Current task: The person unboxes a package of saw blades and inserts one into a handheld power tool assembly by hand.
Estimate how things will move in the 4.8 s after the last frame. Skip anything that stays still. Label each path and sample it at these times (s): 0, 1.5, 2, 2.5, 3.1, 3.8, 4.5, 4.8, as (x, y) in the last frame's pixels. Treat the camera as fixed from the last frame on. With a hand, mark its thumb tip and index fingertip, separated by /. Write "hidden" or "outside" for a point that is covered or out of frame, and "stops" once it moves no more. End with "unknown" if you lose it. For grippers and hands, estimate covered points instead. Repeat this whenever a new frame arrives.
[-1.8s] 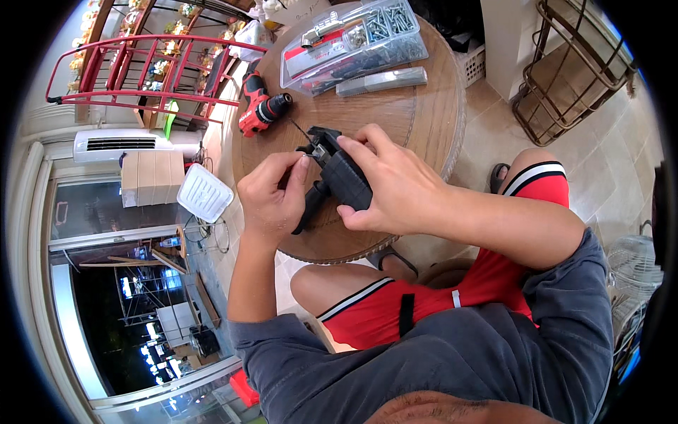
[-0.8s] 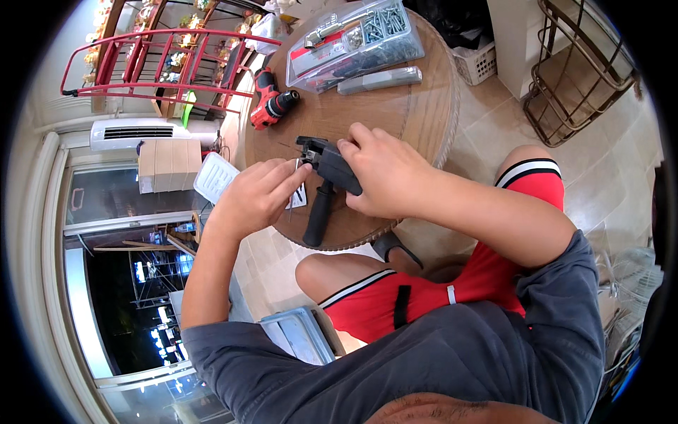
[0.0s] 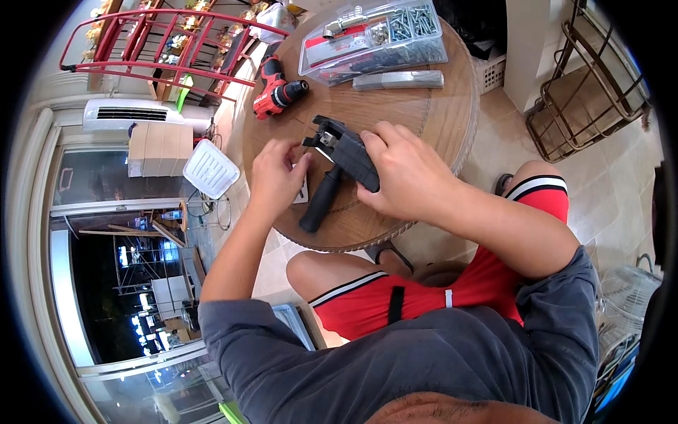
black reciprocating saw attachment with blade: (350, 157) (372, 150) (350, 170) (344, 181) (348, 191) stops
silver hex key: (321, 154) (306, 206) (314, 227) (315, 164) (306, 176) (304, 168) (372, 261) (368, 261)
left hand: (306, 158)/(300, 144) (286, 187)/(284, 178) (304, 201)/(306, 192) (305, 166)/(309, 160) (309, 167)/(314, 160) (312, 163)/(314, 154) (374, 256)/(370, 224) (372, 254)/(361, 222)
right hand: (367, 181)/(374, 144) (398, 168)/(382, 128) (367, 204)/(372, 144) (364, 226)/(342, 204) (364, 185)/(363, 167) (354, 189)/(380, 183) (361, 179)/(383, 172) (365, 170)/(384, 163)

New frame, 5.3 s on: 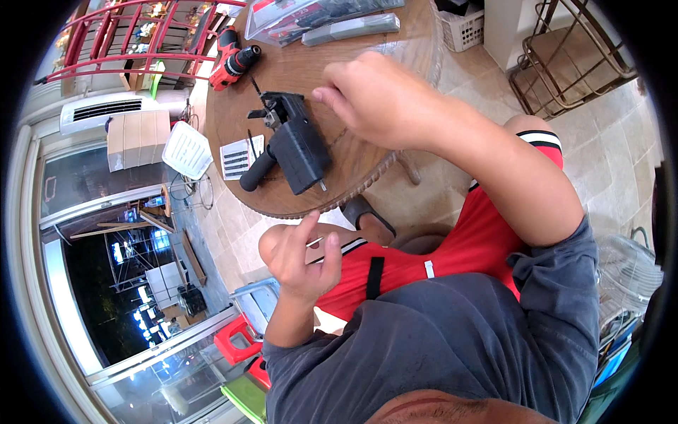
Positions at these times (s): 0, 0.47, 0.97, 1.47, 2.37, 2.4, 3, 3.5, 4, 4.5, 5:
black reciprocating saw attachment with blade: (296, 148) (296, 148) (294, 149) (293, 138) (289, 141) (288, 142) (286, 133) (289, 136) (285, 145) stops
silver hex key: (315, 242) (328, 215) (250, 144) (265, 129) (265, 133) (265, 135) (268, 128) (267, 130) (258, 154) (250, 177) (286, 108)
left hand: (324, 231)/(315, 210) (328, 217)/(323, 192) (249, 149)/(247, 135) (259, 133)/(256, 127) (261, 138)/(260, 129) (260, 138)/(260, 130) (264, 135)/(261, 127) (262, 133)/(260, 137) (247, 156)/(260, 123) (237, 154)/(251, 132) (261, 133)/(245, 140)
right hand: (318, 94)/(340, 99) (310, 98)/(337, 100) (302, 161)/(338, 139) (303, 178)/(296, 169) (304, 182)/(303, 177) (304, 182)/(303, 177) (300, 203)/(313, 171) (293, 205)/(298, 174) (302, 199)/(284, 174) (303, 193)/(283, 175) (313, 193)/(291, 167)

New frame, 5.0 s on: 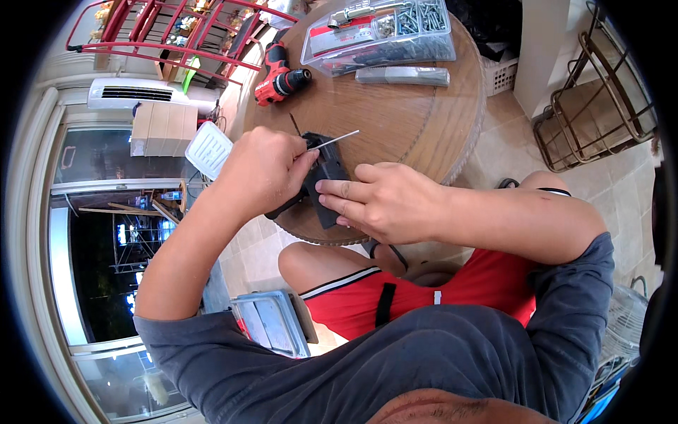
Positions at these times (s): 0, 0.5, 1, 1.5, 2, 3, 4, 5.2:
silver hex key: (332, 141) (303, 112) (274, 156) (276, 150) (279, 144) (286, 140) (315, 107) (287, 159)
left hand: (305, 160)/(288, 165) (297, 129)/(306, 114) (263, 162)/(268, 150) (308, 189)/(319, 178) (263, 132)/(268, 125) (285, 112)/(289, 106) (308, 119)/(309, 108) (285, 160)/(284, 165)

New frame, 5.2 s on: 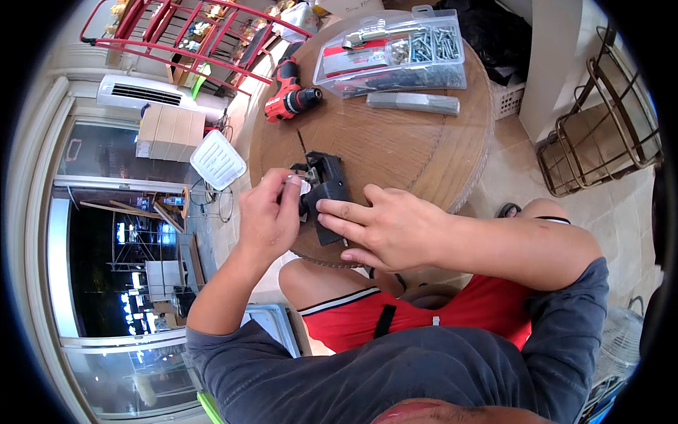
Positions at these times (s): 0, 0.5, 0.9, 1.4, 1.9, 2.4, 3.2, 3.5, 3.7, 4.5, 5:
silver hex key: (296, 178) (298, 177) (300, 175) (299, 176) (299, 176) (298, 176) (308, 161) (305, 159) (307, 159) (285, 197) (302, 191)
left hand: (293, 179)/(292, 184) (290, 173)/(290, 180) (297, 171)/(295, 175) (300, 174)/(297, 171) (305, 170)/(301, 171) (290, 178)/(291, 169) (300, 161)/(301, 160) (298, 162)/(298, 159) (297, 165)/(300, 160) (299, 160)/(299, 158) (299, 169)/(311, 157)
right hand: (347, 256)/(329, 215) (346, 256)/(329, 216) (347, 258)/(329, 216) (347, 258)/(329, 218) (342, 263)/(322, 218) (343, 263)/(326, 213) (345, 258)/(331, 208) (344, 257)/(332, 208) (344, 257)/(332, 208) (347, 254)/(330, 206) (358, 237)/(332, 203)

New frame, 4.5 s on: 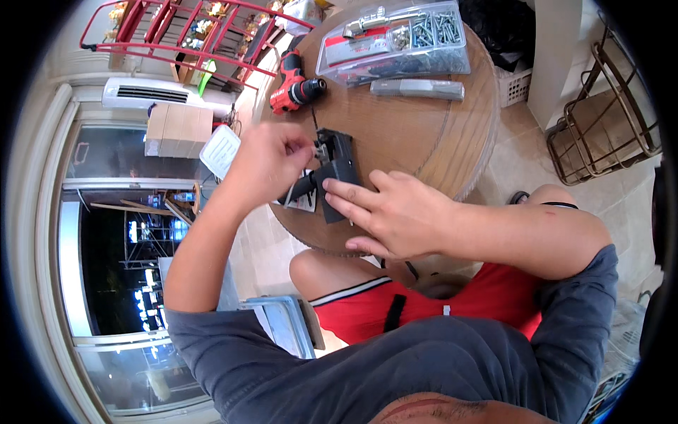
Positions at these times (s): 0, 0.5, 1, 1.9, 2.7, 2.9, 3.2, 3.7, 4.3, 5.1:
silver hex key: (292, 188) (309, 180) (337, 152) (303, 147) (304, 133) (292, 152) (290, 162) (310, 179) (293, 129) (333, 176)
left hand: (305, 149)/(306, 148) (306, 159)/(318, 146) (305, 152)/(312, 143) (289, 150)/(296, 138) (303, 118)/(305, 104) (279, 141)/(286, 131) (270, 169)/(282, 155) (304, 176)/(313, 163) (291, 127)/(296, 121) (314, 160)/(323, 151)
right hand: (355, 243)/(337, 195) (367, 226)/(340, 192) (358, 238)/(337, 196) (351, 237)/(335, 193) (368, 231)/(338, 192) (367, 231)/(336, 194) (369, 231)/(338, 193) (369, 234)/(339, 194) (367, 231)/(336, 193) (369, 227)/(338, 188)

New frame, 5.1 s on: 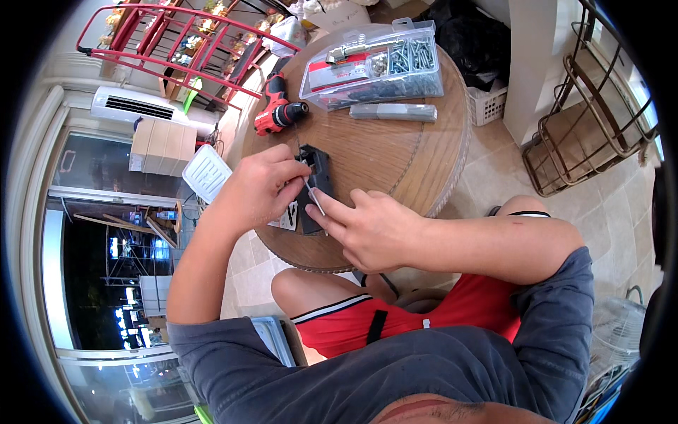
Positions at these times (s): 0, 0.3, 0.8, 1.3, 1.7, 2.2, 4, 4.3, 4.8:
black reciprocating saw attachment with blade: (315, 189) (313, 189) (312, 186) (310, 187) (313, 187) (313, 185) (364, 167) stops
silver hex key: (314, 196) (325, 148) (276, 162) (313, 176) (299, 124) (283, 156) (281, 167) stops
left hand: (296, 180)/(304, 172) (300, 159)/(300, 151) (267, 162)/(268, 159) (294, 180)/(284, 170) (292, 152)/(289, 140) (279, 150)/(281, 144) (314, 203)/(303, 182) (311, 202)/(300, 185) (311, 203)/(302, 191)
right hand: (347, 245)/(318, 207) (347, 244)/(314, 207) (347, 242)/(313, 207) (348, 240)/(314, 206) (346, 241)/(316, 206) (319, 229)/(330, 206) (392, 175)/(366, 141) stops

